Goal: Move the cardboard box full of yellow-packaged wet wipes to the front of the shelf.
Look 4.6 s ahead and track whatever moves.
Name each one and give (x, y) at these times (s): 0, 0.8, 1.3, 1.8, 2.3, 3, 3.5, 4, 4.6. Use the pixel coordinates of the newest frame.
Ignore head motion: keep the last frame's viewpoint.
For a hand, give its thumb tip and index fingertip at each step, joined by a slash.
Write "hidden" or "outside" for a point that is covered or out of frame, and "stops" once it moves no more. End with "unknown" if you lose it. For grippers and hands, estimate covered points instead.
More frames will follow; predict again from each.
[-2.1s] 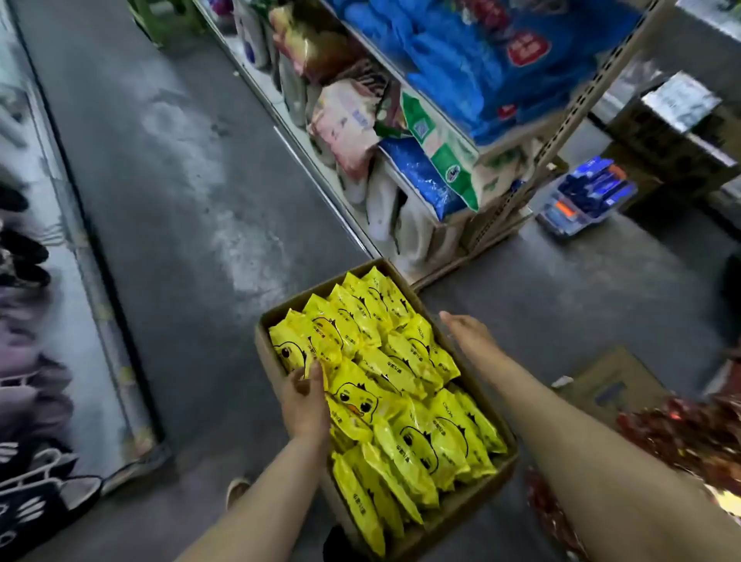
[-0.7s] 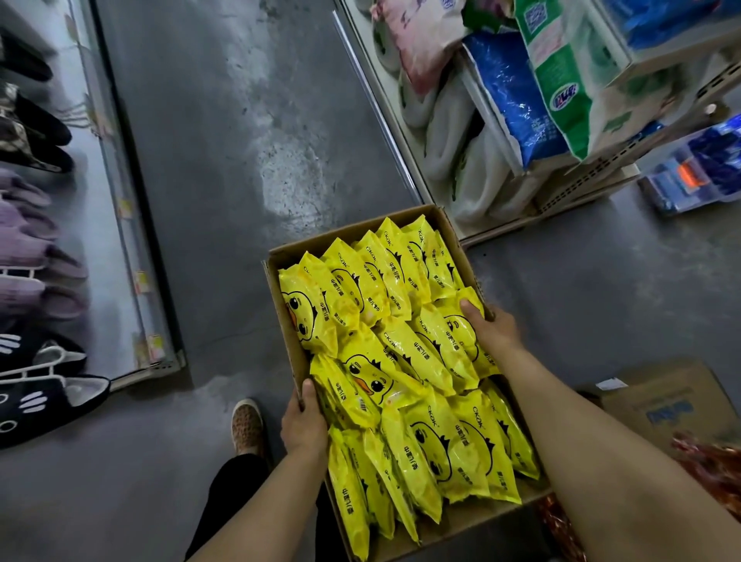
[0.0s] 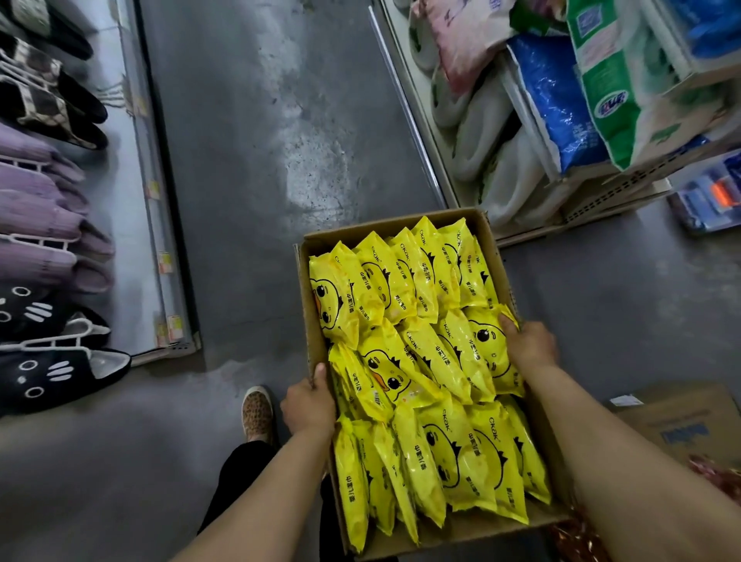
cardboard box of yellow wet wipes: (424, 380) (341, 371) (213, 281) (178, 62) outside outside outside outside outside
left hand: (319, 362)/(321, 388) (224, 324)/(226, 360) (67, 210)/(80, 244) outside/(36, 43) outside outside outside outside outside
right hand: (500, 315)/(507, 339) (440, 315)/(448, 352) (334, 225)/(341, 262) outside/(302, 6) outside outside outside outside outside

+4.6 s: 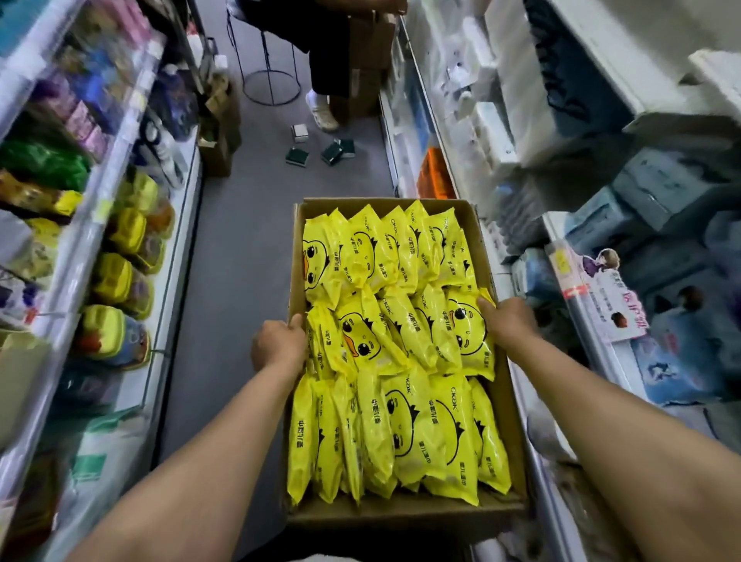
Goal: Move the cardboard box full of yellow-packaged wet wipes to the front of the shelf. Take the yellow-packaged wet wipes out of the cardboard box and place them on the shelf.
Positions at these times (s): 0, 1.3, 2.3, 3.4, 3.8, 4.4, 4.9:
cardboard box of yellow wet wipes: (399, 353) (407, 249) (392, 241) stops
yellow duck wet wipes pack: hidden hidden (415, 265) (394, 271) (411, 251) (425, 230) (446, 227)
yellow duck wet wipes pack: hidden hidden (346, 208) (346, 208) (355, 201) (359, 209) (358, 191)
left hand: (297, 316)/(294, 343) (342, 243)/(341, 264) (376, 248)/(365, 257) (394, 226)/(380, 236) (367, 196)/(350, 191) (352, 196)/(351, 192) (370, 178)/(363, 180)
right hand: (477, 300)/(493, 324) (448, 215)/(453, 232) (425, 280)/(416, 292) (409, 251)/(425, 286) (428, 237)/(440, 270) (434, 210)/(445, 254) (451, 209)/(455, 245)

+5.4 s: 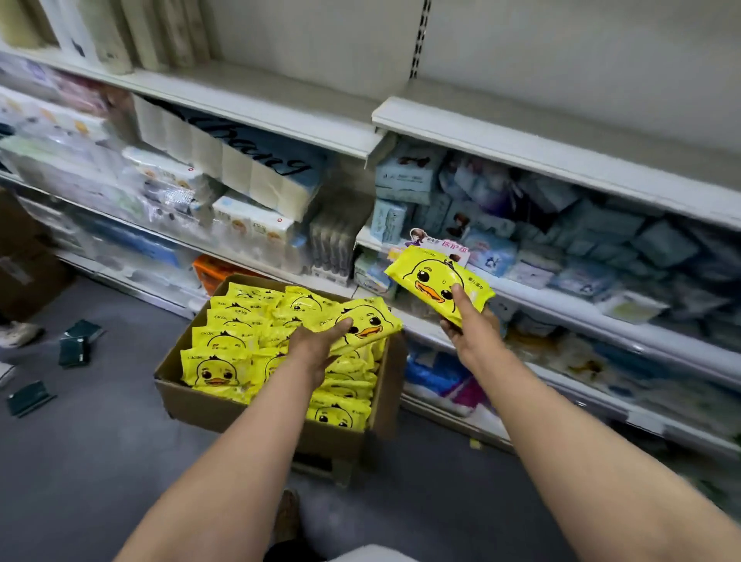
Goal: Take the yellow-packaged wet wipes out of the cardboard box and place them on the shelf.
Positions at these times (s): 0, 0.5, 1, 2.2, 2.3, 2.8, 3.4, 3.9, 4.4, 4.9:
yellow duck wet wipes pack: (438, 282) (569, 269) (682, 211) (697, 168) (687, 156) (619, 74) (551, 36) (531, 39) (546, 47) (541, 48)
yellow duck wet wipes pack: (359, 323) (458, 302) (538, 234) (546, 183) (538, 162) (493, 66) (454, 46) (448, 50) (458, 49) (462, 47)
left hand: (352, 318)/(309, 327) (466, 311)/(447, 304) (537, 227)/(505, 233) (553, 197)/(545, 184) (541, 151)/(533, 150) (486, 81)/(479, 79) (453, 57)/(444, 48) (449, 60)/(440, 54) (460, 61)/(457, 43) (458, 55)/(450, 25)
right hand: (452, 285)/(457, 293) (584, 284)/(592, 284) (682, 240)/(699, 233) (697, 199)/(705, 193) (687, 186)/(696, 179) (614, 99)/(628, 95) (552, 57)/(562, 53) (536, 61)/(542, 57) (551, 68)/(558, 65) (548, 67)/(554, 67)

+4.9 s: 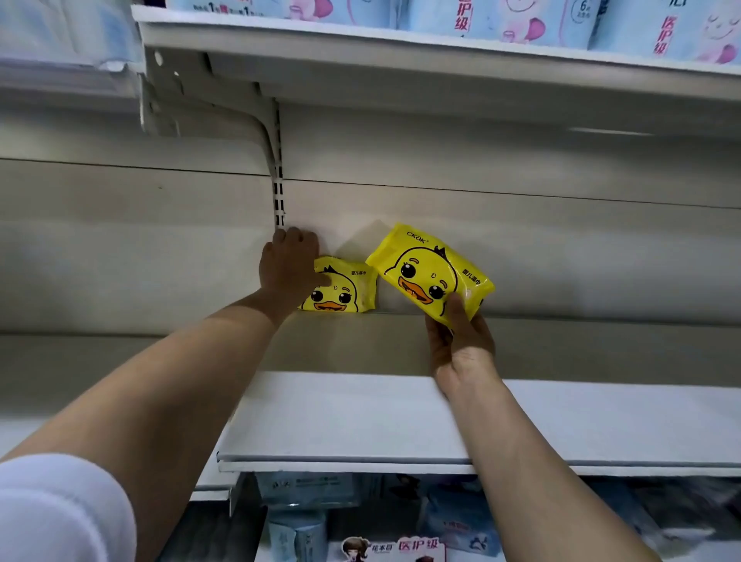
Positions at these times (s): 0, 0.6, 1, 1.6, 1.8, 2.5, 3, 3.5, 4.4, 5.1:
yellow duck wet wipes pack: (430, 275) (395, 289) (374, 298) (325, 292) stops
yellow duck wet wipes pack: (333, 287) (303, 297) (303, 297) hidden hidden hidden hidden hidden hidden hidden
left hand: (329, 281)/(309, 251) (392, 263)/(388, 232) (373, 296)/(364, 283) (326, 290)/(316, 263) (328, 292)/(318, 265) (335, 285)/(301, 254) (256, 414)/(213, 404) outside outside outside
right hand: (448, 295)/(451, 287) (424, 300)/(422, 298) (411, 299)/(406, 301) (373, 287)/(364, 286) (379, 286)/(367, 282) (367, 285)/(372, 280) (360, 450)/(350, 426) outside outside outside

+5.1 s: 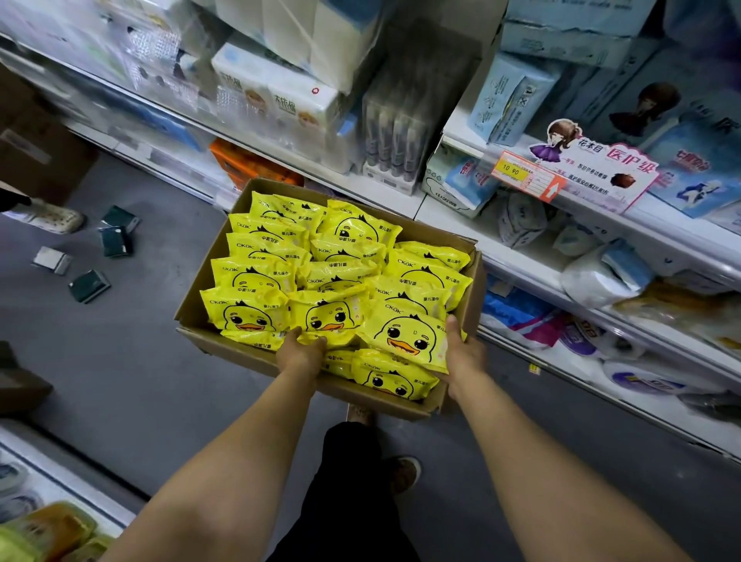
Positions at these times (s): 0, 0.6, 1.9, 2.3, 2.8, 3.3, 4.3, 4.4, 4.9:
yellow duck wet wipes pack: (405, 334) (410, 324) (588, 208) outside hidden outside outside outside outside
yellow duck wet wipes pack: (328, 315) (328, 315) (479, 264) hidden hidden hidden hidden hidden hidden
left hand: (326, 337)/(304, 330) (312, 344)/(296, 331) (440, 244)/(455, 238) outside outside outside outside outside unknown
right hand: (444, 312)/(444, 329) (428, 315)/(445, 326) (620, 218)/(607, 226) outside unknown

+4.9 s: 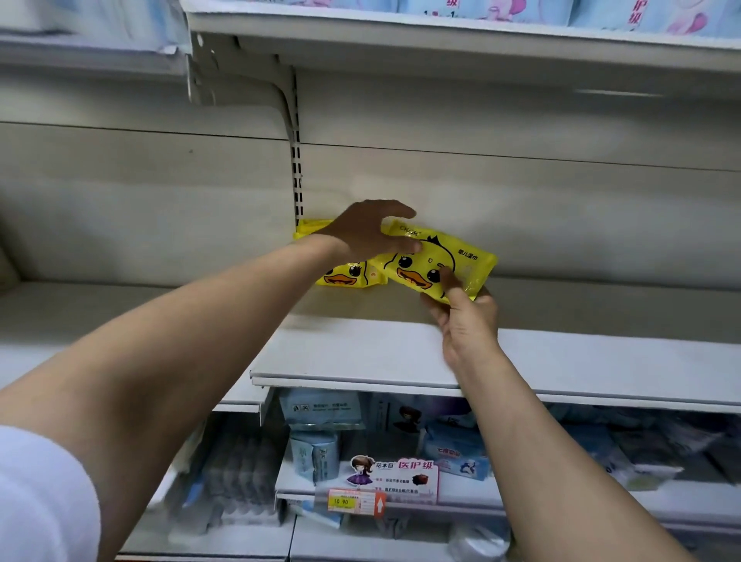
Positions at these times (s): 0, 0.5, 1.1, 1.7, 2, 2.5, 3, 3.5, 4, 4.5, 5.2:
yellow duck wet wipes pack: (434, 262) (375, 273) (342, 269) (344, 269) (344, 260) stops
yellow duck wet wipes pack: outside outside outside outside outside outside outside outside outside outside (392, 505)
left hand: (419, 244)/(415, 213) (362, 273)/(349, 260) (334, 265)/(331, 236) (330, 257)/(312, 221) (320, 268)/(284, 234) (270, 521)/(243, 516) outside outside outside outside outside
right hand: (441, 269)/(445, 267) (419, 275)/(423, 268) (411, 283)/(418, 268) (412, 283)/(415, 271) (413, 272)/(415, 257) (313, 535)/(309, 536) outside outside outside outside (411, 541)/(409, 523)

